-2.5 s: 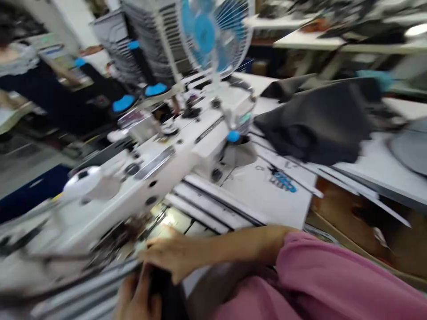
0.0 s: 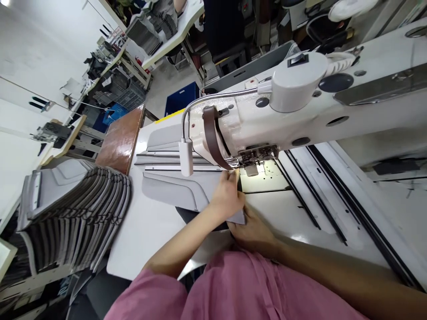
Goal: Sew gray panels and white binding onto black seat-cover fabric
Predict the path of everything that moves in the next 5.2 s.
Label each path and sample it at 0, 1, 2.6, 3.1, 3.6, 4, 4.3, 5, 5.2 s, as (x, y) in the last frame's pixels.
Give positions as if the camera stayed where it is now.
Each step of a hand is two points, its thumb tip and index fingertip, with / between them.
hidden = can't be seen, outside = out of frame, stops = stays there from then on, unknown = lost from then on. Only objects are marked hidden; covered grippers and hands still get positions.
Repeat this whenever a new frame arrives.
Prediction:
gray padded panel: (187, 173) (181, 149) hidden (144, 184) (168, 205) (184, 226) (184, 229) (185, 225) (192, 226)
black seat cover with orange stripe: (190, 218) (194, 190) hidden (186, 180) (133, 200) (140, 254) (137, 233) (143, 228) (147, 233)
white binding strip with black edge: (324, 196) (324, 196) (330, 207) (355, 224) (361, 232) (239, 289) (218, 255) (219, 248) (230, 250)
right hand: (231, 226)/(227, 219) (223, 228)/(222, 206) (290, 164)/(302, 161) (312, 156)/(313, 161) (297, 180)/(299, 193) (225, 239)/(226, 229) (209, 214)/(215, 209) (225, 225)/(211, 215) (234, 227)/(221, 218)

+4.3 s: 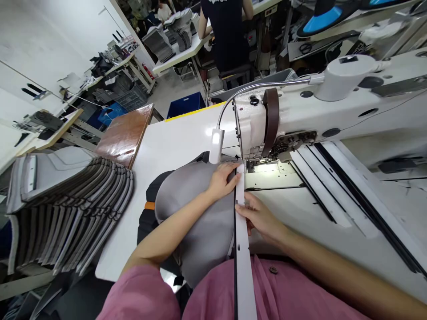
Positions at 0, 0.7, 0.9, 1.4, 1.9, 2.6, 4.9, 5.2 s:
gray padded panel: (199, 222) (201, 217) (208, 218) (214, 221) (215, 219) (212, 189) (202, 155) (199, 158)
black seat cover with orange stripe: (150, 222) (159, 217) (163, 223) (165, 230) (169, 229) (199, 245) (196, 200) (194, 202)
white binding strip with black edge: (243, 244) (241, 240) (252, 243) (260, 247) (267, 242) (260, 218) hidden hidden
left hand: (240, 175)/(241, 166) (245, 179)/(249, 171) (250, 179)/(252, 170) (254, 177)/(254, 170) (264, 178)/(252, 178) (253, 193)/(253, 189) (250, 184)/(252, 181) (251, 178)/(250, 182)
right hand: (231, 205)/(233, 202) (243, 218)/(228, 209) (253, 220)/(238, 212) (259, 221)/(242, 213) (262, 217)/(245, 206) (263, 218)/(252, 203) unknown

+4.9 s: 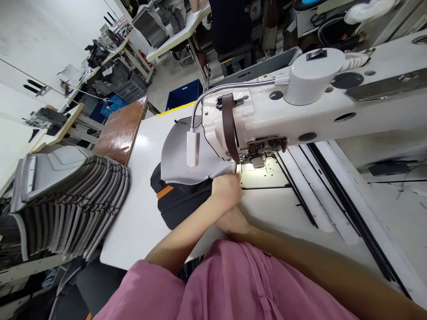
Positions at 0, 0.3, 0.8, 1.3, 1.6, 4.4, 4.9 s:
black seat cover with orange stripe: (180, 200) (179, 202) (188, 205) (184, 200) (185, 198) hidden outside
black seat cover with orange stripe: hidden hidden hidden hidden hidden (156, 181) (192, 198)
left hand: (235, 184)/(238, 180) (236, 178)/(235, 181) (235, 174)/(233, 176) (229, 169)/(234, 168) (228, 169)/(235, 165) unknown

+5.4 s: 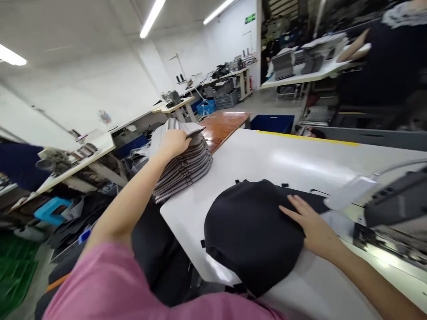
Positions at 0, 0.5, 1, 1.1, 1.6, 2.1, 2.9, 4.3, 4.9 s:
black seat cover with orange stripe: (257, 231) (294, 305) (307, 313) (309, 313) (312, 311) (318, 318) (325, 314) (301, 306) (336, 310)
gray padded panel: (175, 135) (262, 203) (267, 212) (270, 210) (273, 208) (277, 207) (277, 202) (264, 199) (273, 198)
left hand: (192, 139)/(182, 142) (314, 263)/(307, 262) (343, 268)/(362, 256) (345, 266)/(365, 251) (350, 267)/(367, 251) (354, 268)/(371, 258) (356, 262)/(364, 262) (352, 255)/(362, 253) (333, 277)/(356, 259)
right hand: (296, 226)/(280, 206) outside/(311, 301) outside outside outside outside outside/(357, 311) (315, 285)/(302, 271) (362, 298)/(366, 255)

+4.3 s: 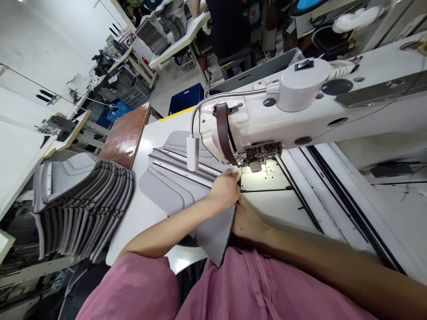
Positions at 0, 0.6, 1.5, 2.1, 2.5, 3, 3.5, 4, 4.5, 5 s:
black seat cover with orange stripe: (217, 244) (231, 229) (228, 238) (232, 230) (233, 233) (196, 246) (205, 232) (194, 222) (195, 221) (208, 221)
gray padded panel: (187, 182) (188, 178) (187, 179) (187, 179) (188, 179) (189, 186) (192, 179) (191, 179) (193, 176) (193, 171)
left hand: (232, 186)/(240, 179) (226, 210)/(235, 187) (229, 205)/(236, 182) (231, 205)/(237, 185) (232, 206)/(236, 184) (232, 201)/(241, 186) (235, 185)/(241, 176) (238, 196)/(241, 176) (237, 193)/(240, 178) (236, 183)/(242, 176)
right hand: (225, 221)/(219, 218) (243, 208)/(234, 182) (244, 216)/(235, 209) (240, 209)/(236, 180) (241, 208)/(238, 178) (240, 222)/(235, 214) (242, 208)/(236, 195) (235, 228)/(232, 218) (238, 225)/(234, 216) (235, 219)/(228, 208)

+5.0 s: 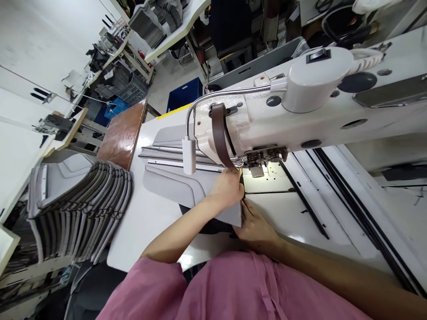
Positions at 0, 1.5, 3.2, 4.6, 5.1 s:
black seat cover with orange stripe: (207, 225) (195, 184) (201, 168) hidden hidden
gray padded panel: (190, 173) (177, 143) (168, 155) (104, 205) (155, 212)
white binding strip with black edge: (328, 200) (328, 200) (333, 204) hidden (251, 287)
left hand: (236, 185)/(241, 177) (228, 177)/(239, 178) (189, 131)/(180, 123) (70, 153)/(57, 150) unknown
right hand: (235, 222)/(228, 210) (225, 211)/(224, 194) (301, 176)/(304, 176) unknown

